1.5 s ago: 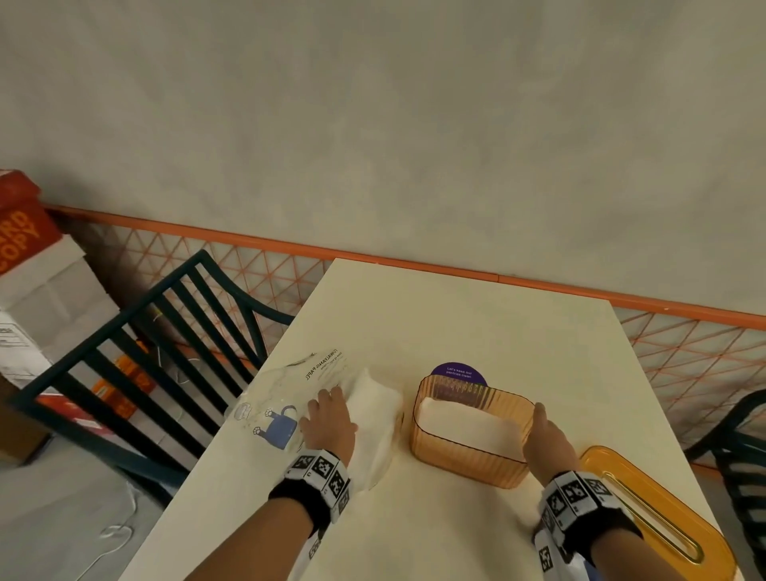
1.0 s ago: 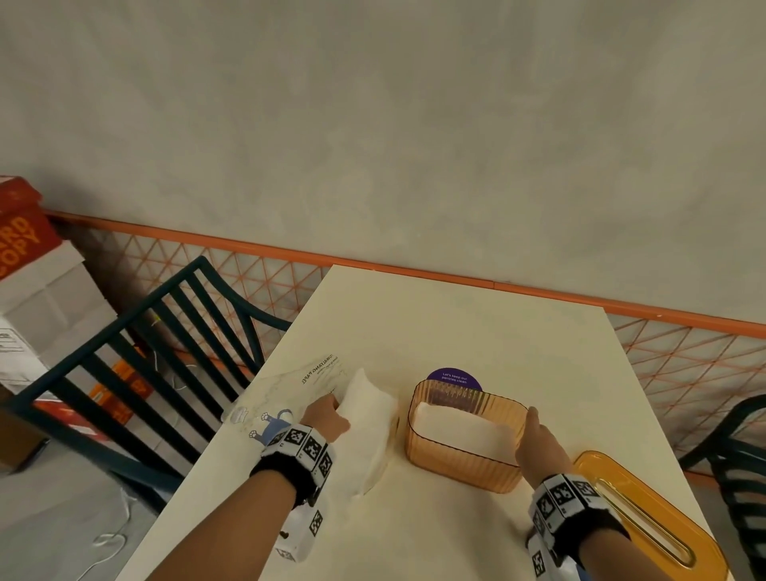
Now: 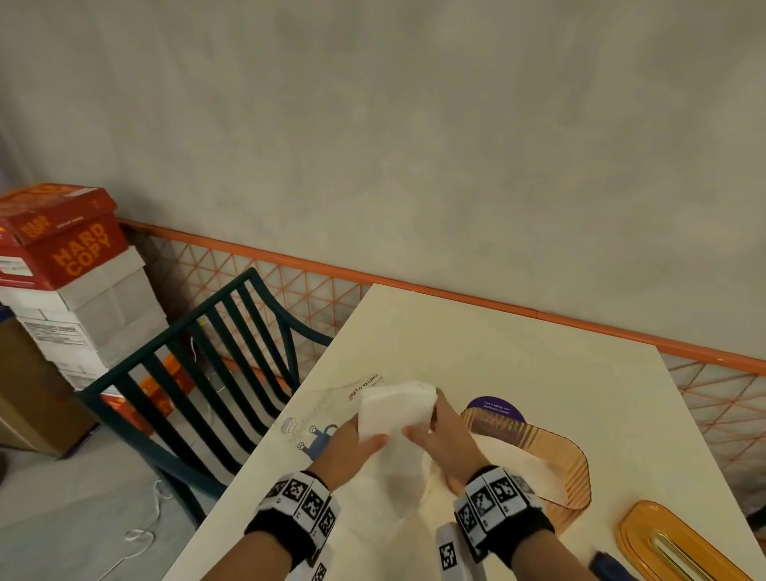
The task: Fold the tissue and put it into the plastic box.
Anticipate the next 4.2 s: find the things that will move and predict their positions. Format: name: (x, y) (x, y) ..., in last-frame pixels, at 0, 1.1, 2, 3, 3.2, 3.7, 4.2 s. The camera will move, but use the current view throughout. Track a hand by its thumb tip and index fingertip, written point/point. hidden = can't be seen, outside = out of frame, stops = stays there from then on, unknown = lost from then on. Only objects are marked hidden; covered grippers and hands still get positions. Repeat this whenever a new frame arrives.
white paper tissue: (395, 434) (440, 418) (523, 461) (510, 464) stops
left hand: (388, 432)/(383, 412) (399, 400)/(393, 379) (492, 435)/(508, 416) (387, 429)/(361, 414) (391, 451)/(362, 426) (386, 446)/(358, 424) (392, 447)/(380, 426)
right hand: (403, 428)/(411, 389) (468, 429)/(474, 406) (546, 450)/(537, 422) (580, 484)/(575, 449) (577, 492)/(573, 458) stops

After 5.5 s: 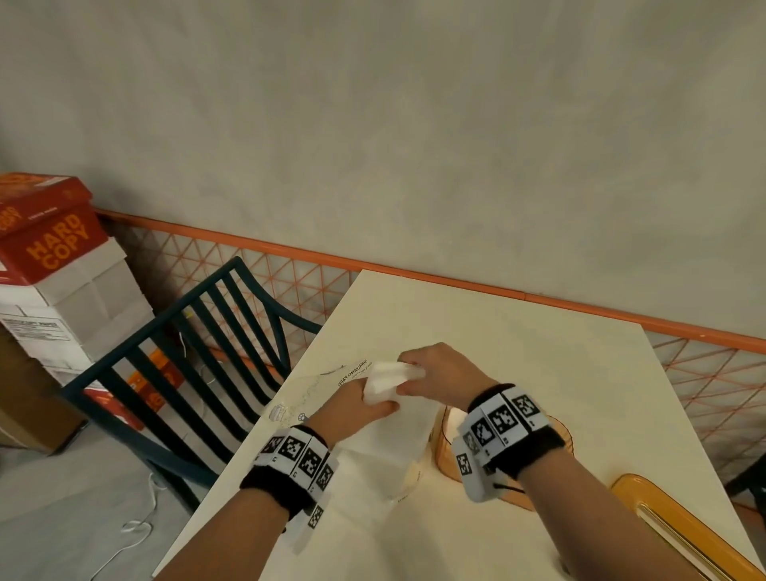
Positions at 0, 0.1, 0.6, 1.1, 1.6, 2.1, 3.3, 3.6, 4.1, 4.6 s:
white paper tissue: (389, 422) (390, 404) (386, 433) (480, 386) (523, 422) (527, 434) (523, 450) stops
left hand: (395, 399)/(393, 388) (391, 395)/(391, 383) (354, 418)/(354, 400) (427, 372)/(413, 329) (463, 421)/(475, 373) (476, 431)/(487, 417) (383, 433)/(355, 421) (381, 433)/(365, 410) (373, 435)/(356, 421) (387, 423)/(384, 411)
right hand: (398, 386)/(399, 375) (405, 371)/(413, 368) (409, 445)/(425, 414) (504, 389)/(512, 381) (541, 432)/(550, 430) (528, 442)/(515, 413) (561, 465)/(564, 426) (562, 468)/(569, 429) stops

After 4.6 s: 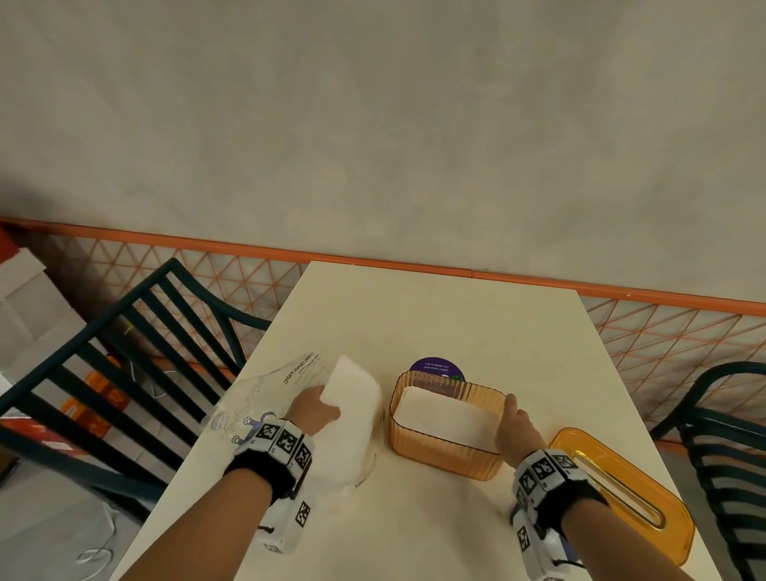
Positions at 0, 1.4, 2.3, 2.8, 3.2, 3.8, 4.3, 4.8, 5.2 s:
white paper tissue: (347, 414) (372, 383) (455, 387) (454, 413) (438, 411) (445, 421) stops
white paper tissue: hidden (335, 428) (335, 428) (335, 428) (335, 428) (335, 428) (344, 429) (326, 381) (401, 389)
left hand: (336, 412)/(334, 400) (360, 368)/(361, 358) (419, 369)/(415, 345) (423, 409)/(431, 395) (418, 396)/(422, 385) (331, 432)/(306, 415) (335, 433)/(309, 416) (335, 370)/(336, 352) (400, 384)/(408, 358)
right hand: (502, 430)/(508, 400) (393, 367)/(390, 350) (496, 380)/(502, 388) (477, 409)/(462, 388) (464, 420)/(448, 400) (505, 422)/(505, 402) (505, 426)/(509, 405) (478, 362)/(492, 342) (409, 347)/(414, 337)

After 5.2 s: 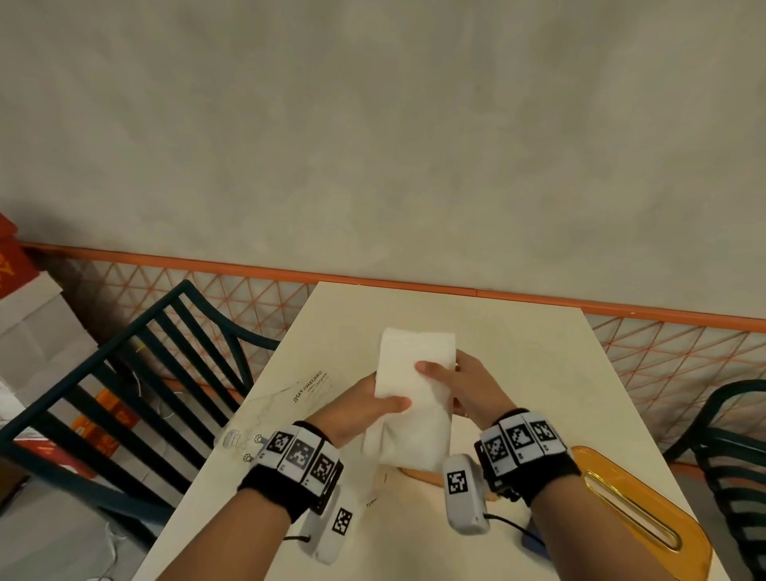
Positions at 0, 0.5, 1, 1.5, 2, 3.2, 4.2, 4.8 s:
white paper tissue: (413, 399) (417, 383) (432, 378) (456, 375) (458, 390) (458, 418) (457, 433) (457, 433)
white paper tissue: (354, 407) (354, 407) (354, 407) (354, 407) (354, 407) (354, 407) (354, 407) (366, 434)
left hand: (409, 400)/(416, 374) (404, 386)/(406, 404) (407, 403)/(411, 396) (421, 384)/(416, 376) (436, 383)/(429, 376) (420, 446)/(442, 423) (350, 453)/(322, 435) (352, 435)/(333, 428)
right hand: (417, 363)/(422, 354) (434, 368)/(446, 366) (464, 372)/(471, 366) (502, 370)/(499, 374) (501, 397)/(500, 387) (483, 439)/(469, 414) (507, 440)/(519, 412) (505, 438)/(517, 412)

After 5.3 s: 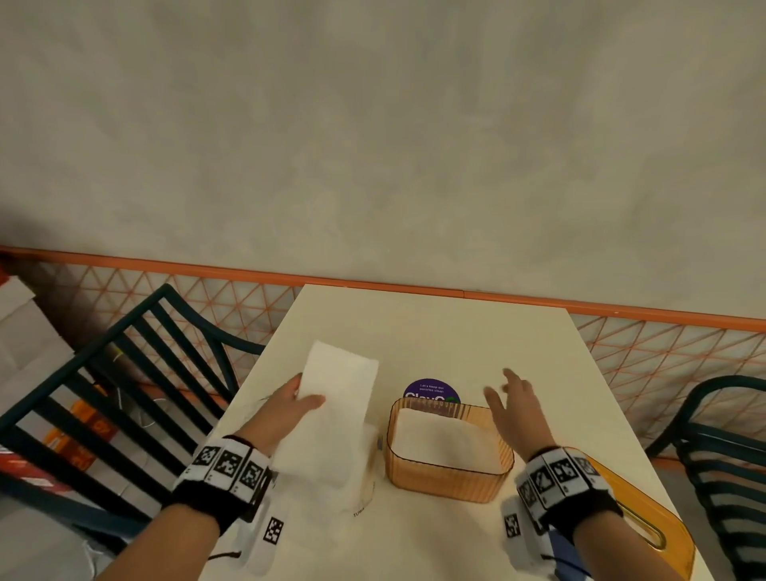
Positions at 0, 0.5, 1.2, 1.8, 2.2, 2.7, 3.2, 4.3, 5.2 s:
white paper tissue: (329, 411) (373, 397) (414, 405) (453, 413) (456, 430) (442, 439) stops
white paper tissue: (339, 491) (339, 491) (339, 491) (339, 491) (339, 491) (339, 491) (344, 458) (362, 404) (445, 392)
left hand: (326, 395)/(324, 375) (367, 382)/(372, 367) (377, 378)/(382, 369) (409, 396)/(403, 354) (405, 409)/(420, 386) (421, 441)/(423, 423) (328, 456)/(307, 453) (366, 398)/(374, 375) (410, 385)/(400, 379)
right hand: (485, 389)/(502, 372) (409, 351)/(389, 369) (456, 381)/(455, 373) (489, 410)/(495, 410) (492, 421)/(491, 406) (458, 457)/(448, 429) (506, 445)/(504, 406) (404, 349)/(405, 352) (484, 390)/(486, 376)

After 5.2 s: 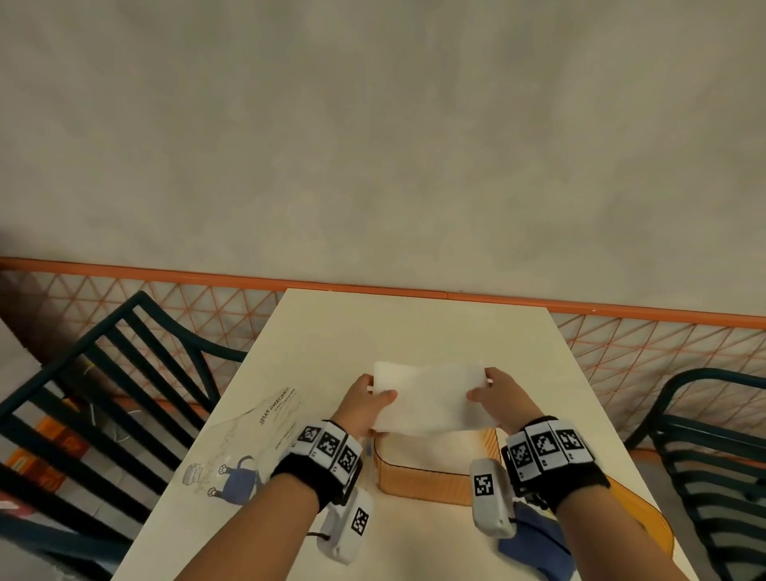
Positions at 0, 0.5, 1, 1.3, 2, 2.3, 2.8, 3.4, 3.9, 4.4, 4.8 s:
white paper tissue: (431, 398) (442, 431) (432, 437) (429, 449) (429, 449) (429, 449) (429, 449) (429, 449) (429, 449) hidden hidden
white paper tissue: (319, 475) (319, 475) (319, 475) (319, 475) (339, 468) (332, 469) (327, 417) (391, 399) (421, 415) (444, 430) (437, 433)
left hand: (396, 390)/(385, 384) (397, 428)/(397, 383) (395, 456)/(417, 429) (346, 411)/(352, 397) (310, 471)/(303, 447) (321, 474)/(288, 459) (329, 408)/(337, 391) (361, 406)/(378, 420) (387, 394)/(383, 375) (384, 420)/(389, 375) (385, 451)/(414, 424)
right hand: (469, 392)/(471, 378) (476, 435)/(482, 392) (463, 457)/(433, 437) (465, 435)/(455, 409) (481, 447)/(489, 417) (488, 452)/(490, 418) (421, 373)/(412, 377) (414, 365)/(412, 348) (457, 388)/(451, 390) (481, 428)/(489, 401) (460, 450)/(445, 410)

